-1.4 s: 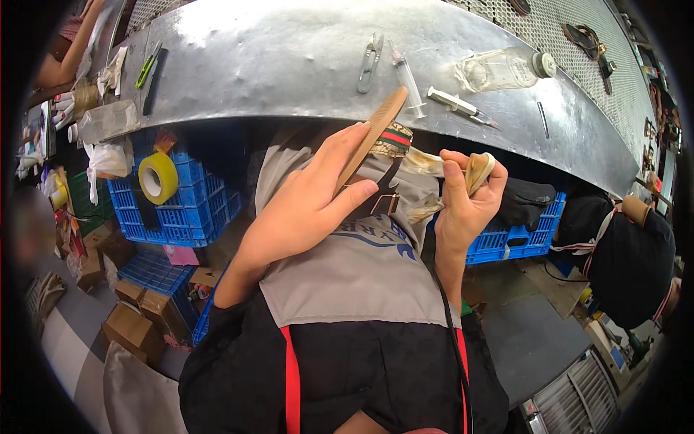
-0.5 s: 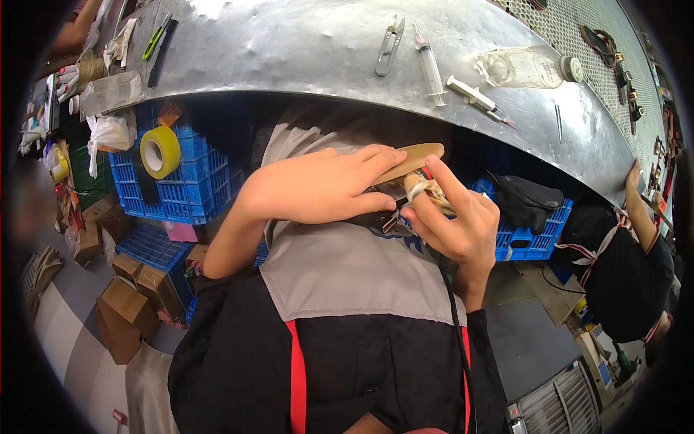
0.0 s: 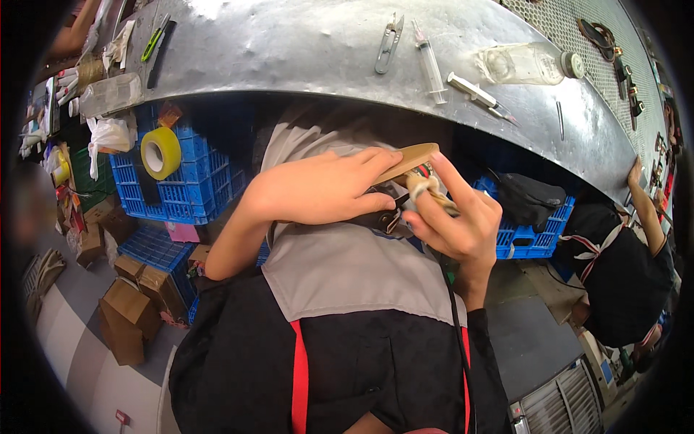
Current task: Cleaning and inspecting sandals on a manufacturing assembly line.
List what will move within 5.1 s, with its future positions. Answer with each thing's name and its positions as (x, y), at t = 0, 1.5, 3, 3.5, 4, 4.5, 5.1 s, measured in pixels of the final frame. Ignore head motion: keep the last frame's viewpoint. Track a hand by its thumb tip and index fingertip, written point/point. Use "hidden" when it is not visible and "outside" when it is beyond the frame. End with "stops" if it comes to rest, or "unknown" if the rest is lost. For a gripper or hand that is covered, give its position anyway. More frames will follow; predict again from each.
black sandal with striped strap: (399, 168) (375, 161) (275, 45) (275, 56) (273, 58) outside outside
stained white cloth: (426, 189) (433, 157) (395, 173) (386, 163) (392, 153) (434, 150) (443, 156)
left hand: (388, 203)/(391, 156) (370, 181)/(383, 145) (231, 17)/outside (223, 26)/outside (221, 93)/(342, 26) outside outside
right hand: (410, 202)/(425, 193) (462, 122)/(448, 138) (388, 191)/(388, 167) (392, 166)/(392, 142) (402, 143)/(400, 127) (444, 138)/(446, 130) (453, 143)/(458, 136)

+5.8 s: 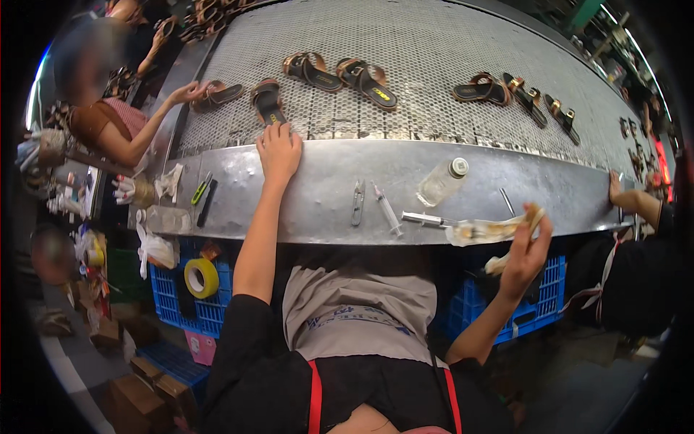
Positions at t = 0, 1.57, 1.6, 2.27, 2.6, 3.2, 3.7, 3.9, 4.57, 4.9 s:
black sandal with striped strap: (367, 82) (349, 90) (355, 93) (287, 218) (287, 219) (293, 206) (289, 206) stops
stained white cloth: (499, 231) (482, 227) (483, 229) (494, 223) (491, 229) (351, 252) (336, 241) stops
left hand: (295, 136)/(287, 125) (335, 85)/(326, 77) (338, 86)/(330, 78) (278, 227)/(271, 206) (314, 250)/(322, 221) (324, 248)/(323, 225) stops
right hand: (520, 225)/(527, 206) (498, 204)/(512, 200) (500, 207)/(514, 204) (513, 202)/(526, 198) (514, 204)/(526, 202) (358, 266)/(354, 250) (343, 251)/(339, 243) stops

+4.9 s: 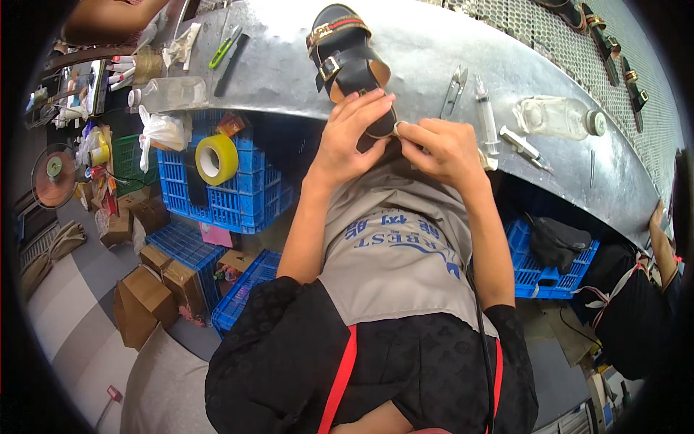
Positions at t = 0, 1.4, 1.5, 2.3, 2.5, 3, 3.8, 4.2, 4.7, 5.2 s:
black sandal with striped strap: (350, 67) outside stops
black sandal with striped strap: (564, 11) (564, 11) (564, 11) (564, 11) (564, 11) (564, 11) outside outside outside (376, 67)
stained white cloth: (400, 128) (405, 135) (421, 142) (406, 161) (445, 174) (539, 197) hidden hidden (517, 167) (531, 177)
left hand: (383, 138)/(390, 106) (378, 107)/(386, 86) (372, 151)/(380, 134) (201, 168)/(181, 165) (202, 169)/(182, 165) (173, 193)/(166, 190) outside outside outside (360, 124)/(334, 93)
right hand: (408, 141)/(404, 133) (413, 130)/(412, 124) (422, 127)/(419, 120) (416, 169)/(413, 157) (442, 190)/(442, 179) (558, 179)/(559, 171) (578, 138)/(578, 138) (569, 154)/(571, 151) (552, 132)/(553, 131) (569, 156)/(564, 150)

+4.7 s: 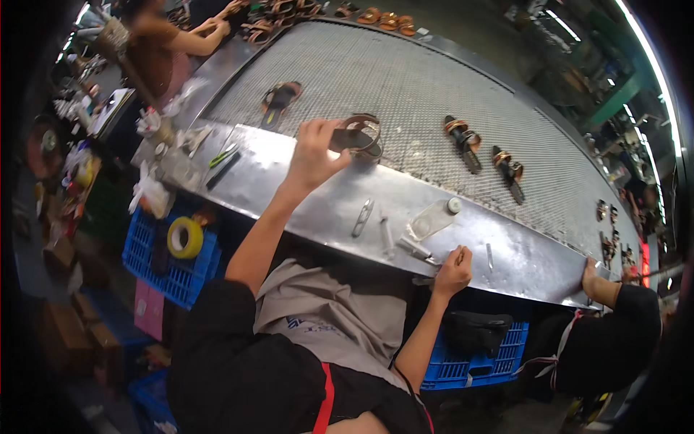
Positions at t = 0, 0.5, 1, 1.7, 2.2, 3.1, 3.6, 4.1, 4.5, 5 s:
black sandal with striped strap: (354, 138) (321, 207) (316, 209) (317, 210) (318, 210) (318, 207) (320, 208) (322, 210) (325, 202) (356, 91)
stained white cloth: (432, 279) (444, 283) (332, 241) (315, 235) (296, 246) (291, 239) (292, 240) (291, 248) (342, 300) (355, 304)
left hand: (339, 152)/(333, 123) (306, 246)/(292, 219) (310, 252)/(284, 215) (311, 252)/(286, 216) (307, 250)/(286, 218) (307, 246)/(284, 215) (305, 246)/(286, 218) (306, 251)/(288, 221) (310, 248)/(299, 213) (340, 121)/(338, 97)
right hand: (458, 245)/(459, 245) (473, 256)/(469, 255) (333, 255)/(331, 241) (325, 263)/(312, 239) (312, 268)/(296, 246) (304, 262)/(292, 243) (304, 260)/(291, 240) (305, 267)/(297, 256) (353, 295)/(349, 287) (372, 296)/(366, 287)

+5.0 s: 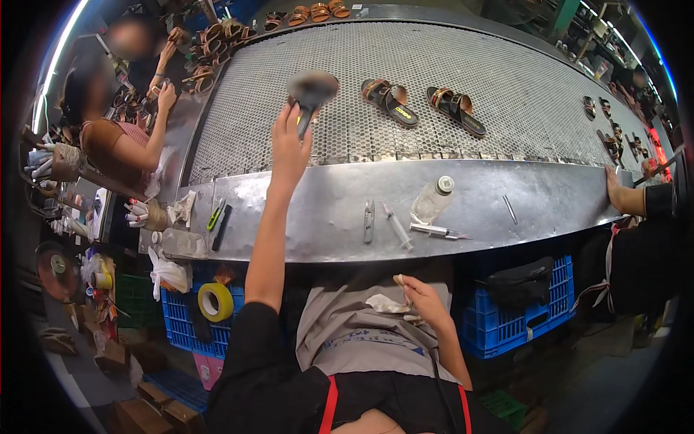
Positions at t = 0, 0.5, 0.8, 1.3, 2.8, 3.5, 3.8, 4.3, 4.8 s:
black sandal with striped strap: (455, 111) (455, 111) (455, 111) (455, 111) (455, 111) (382, 104) (296, 200) (273, 233) (275, 235)
stained white cloth: (390, 301) (445, 285) (473, 222) (461, 227) (474, 224) (478, 226) (484, 224) (501, 239) (332, 280)
left hand: (307, 134)/(295, 113) (324, 145)/(316, 137) (325, 142)/(315, 134) (315, 146)/(305, 138) (413, 135)/(414, 118) (373, 109)/(363, 104) (289, 213)/(284, 203) (274, 250)/(267, 235) (283, 271)/(257, 249)
right hand: (403, 287)/(395, 281) (458, 263)/(455, 246) (491, 202)/(496, 188) (480, 205)/(484, 191) (500, 205)/(499, 197) (499, 203)/(495, 195) (506, 200)/(504, 191) (520, 216)/(517, 203) (350, 281)/(332, 268)

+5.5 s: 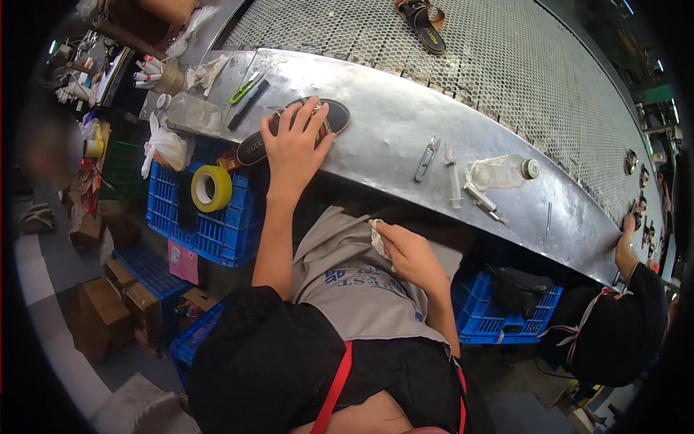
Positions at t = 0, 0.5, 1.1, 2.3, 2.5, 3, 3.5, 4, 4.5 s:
black sandal with striped strap: (293, 130) (305, 133) (308, 134) (309, 134) (305, 136) (310, 134) stops
stained white cloth: (378, 237) (373, 232) (353, 154) (347, 156) (366, 170) (422, 241) (488, 236) (497, 189) (504, 209)
clear plastic bottle with white cap: (501, 173) (501, 173) (501, 173) (501, 173) (501, 173) (501, 173) (501, 173) (499, 169) (549, 172)
left hand: (327, 135)/(326, 108) (330, 150)/(342, 134) (330, 145)/(330, 122) (322, 164)/(321, 158) (319, 163)/(318, 158) (317, 157)/(314, 152) stops
right hand: (386, 240)/(377, 223) (380, 237)/(371, 221) (366, 176)/(355, 152) (364, 176)/(353, 158) (380, 196)/(366, 173) (447, 250)/(438, 238) (525, 223)/(521, 207) (505, 162)/(534, 161) (552, 196)/(549, 193)

